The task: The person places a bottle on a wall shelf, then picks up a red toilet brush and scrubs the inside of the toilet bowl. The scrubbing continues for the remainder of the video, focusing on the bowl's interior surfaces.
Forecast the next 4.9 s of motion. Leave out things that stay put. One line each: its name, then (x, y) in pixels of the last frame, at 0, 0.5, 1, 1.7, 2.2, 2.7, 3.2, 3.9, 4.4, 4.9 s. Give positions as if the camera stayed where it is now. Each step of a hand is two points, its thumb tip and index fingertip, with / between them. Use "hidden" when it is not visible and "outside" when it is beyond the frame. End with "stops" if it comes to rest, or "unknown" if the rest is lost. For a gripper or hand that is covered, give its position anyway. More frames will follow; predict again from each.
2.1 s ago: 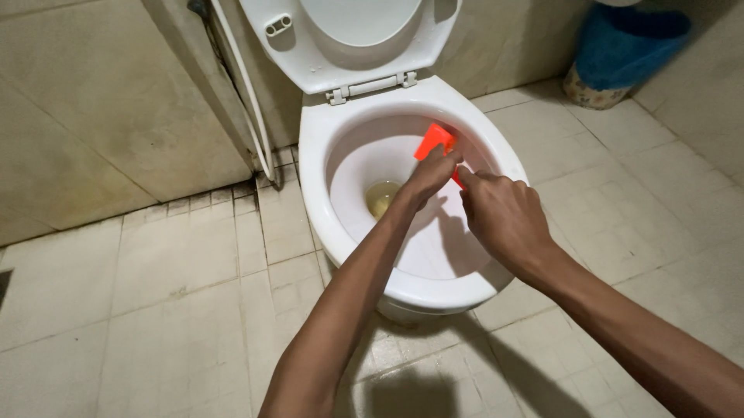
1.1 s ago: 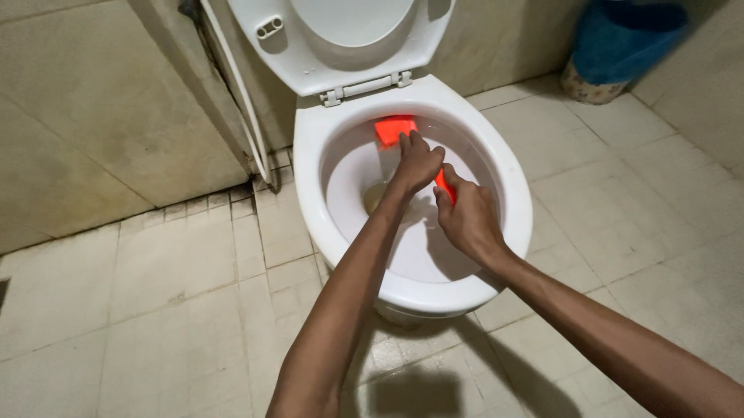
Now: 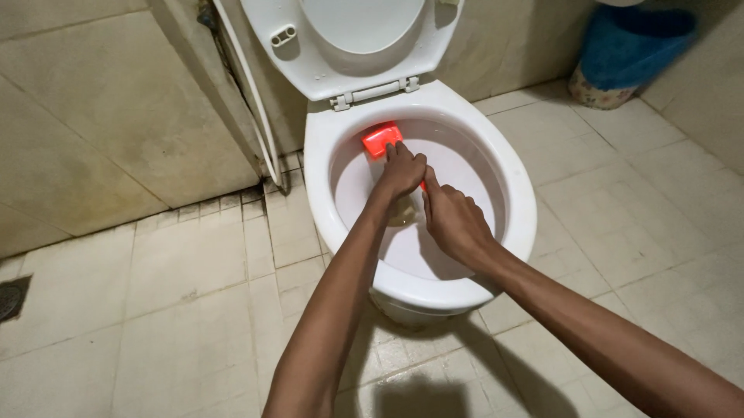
red toilet brush: (406, 166) (426, 158) (388, 168) (432, 159) (394, 167) (411, 161) (421, 159) (411, 159) (424, 161) (402, 178)
left hand: (421, 156)/(393, 142) (443, 149)/(425, 133) (404, 158)/(387, 155) (447, 152)/(430, 140) (413, 157)/(403, 156) (426, 151)/(404, 146) (440, 150)/(422, 143) (424, 147)/(402, 143) (440, 152)/(423, 147) (423, 174)/(403, 171)
right hand: (428, 197)/(431, 165) (446, 189)/(448, 158) (412, 195)/(410, 168) (449, 191)/(451, 161) (418, 194)/(419, 164) (435, 190)/(437, 162) (442, 187)/(450, 161) (434, 188)/(436, 160) (442, 190)/(449, 162) (432, 197)/(429, 175)

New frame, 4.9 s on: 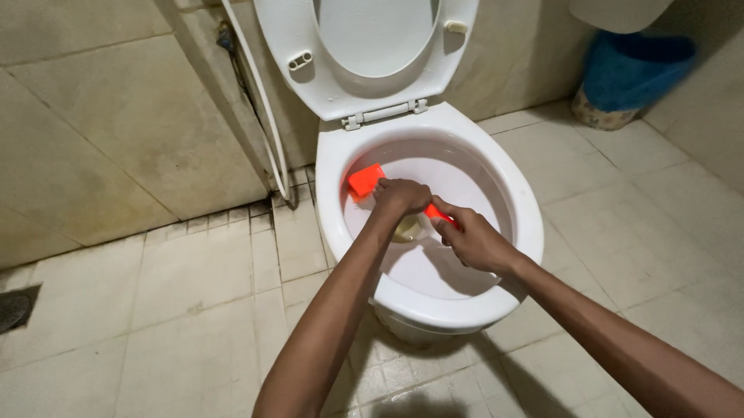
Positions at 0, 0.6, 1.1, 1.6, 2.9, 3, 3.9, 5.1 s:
red toilet brush: (406, 199) (450, 180) (418, 180) (405, 186) (427, 183) (438, 182) (416, 184) (419, 181)
left hand: (426, 194)/(407, 190) (463, 166)/(454, 171) (434, 169)/(418, 167) (420, 174)/(405, 177) (441, 171)/(423, 165) (451, 175)/(445, 183) (431, 176)/(411, 169) (433, 171)/(415, 164)
right hand: (435, 218)/(432, 197) (468, 209)/(469, 186) (440, 208)/(445, 182) (431, 212)/(431, 185) (446, 210)/(450, 185) (456, 213)/(460, 186) (432, 214)/(439, 189) (435, 208)/(442, 184)

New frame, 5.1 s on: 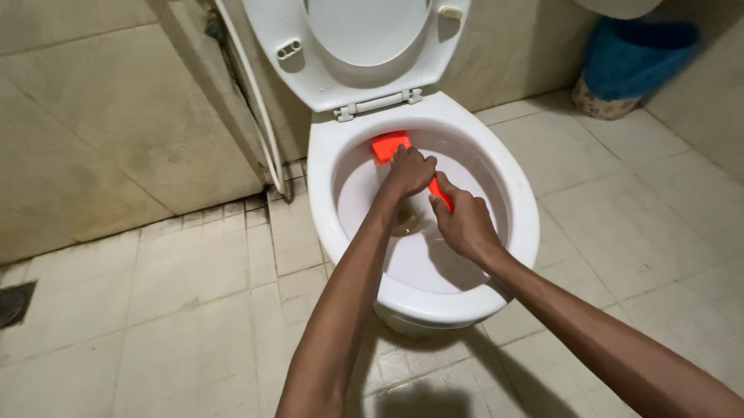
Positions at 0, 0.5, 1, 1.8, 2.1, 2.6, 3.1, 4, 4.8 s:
red toilet brush: (416, 171) (406, 175) (411, 172) (393, 178) (418, 174) (411, 176) (404, 178) (398, 192) (406, 176)
left hand: (431, 161)/(413, 154) (423, 164)/(404, 159) (425, 159)/(405, 151) (410, 169)/(393, 168) (433, 163)/(410, 156) (425, 167)/(409, 165) (419, 170)/(403, 174) (410, 179)/(405, 191) (418, 166)/(412, 177)
right hand: (432, 198)/(440, 174) (422, 203)/(430, 178) (428, 199)/(434, 174) (416, 203)/(417, 176) (436, 201)/(440, 174) (422, 199)/(431, 172) (424, 206)/(425, 178) (416, 212)/(415, 188) (421, 200)/(424, 175)

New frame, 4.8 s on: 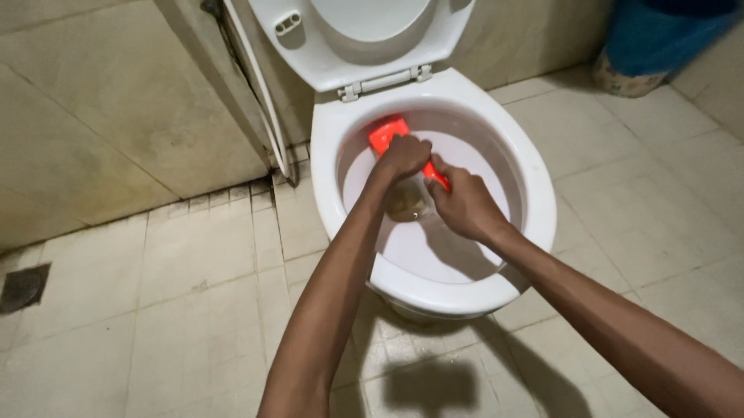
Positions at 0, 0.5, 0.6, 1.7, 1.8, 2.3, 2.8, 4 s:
red toilet brush: (413, 156) (416, 152) (416, 154) (422, 158) (412, 161) (405, 163) (439, 149) (412, 171)
left hand: (426, 145)/(419, 157) (432, 146)/(429, 155) (430, 144)/(425, 156) (440, 145)/(420, 141) (428, 150)/(410, 143) (434, 158)/(403, 152) (451, 137)/(440, 144) (431, 161)/(425, 168)
right hand: (428, 181)/(432, 155) (435, 181)/(441, 152) (434, 181)/(440, 154) (438, 191)/(441, 160) (433, 196)/(434, 165) (430, 188)/(427, 158) (458, 182)/(457, 152) (435, 192)/(430, 173)

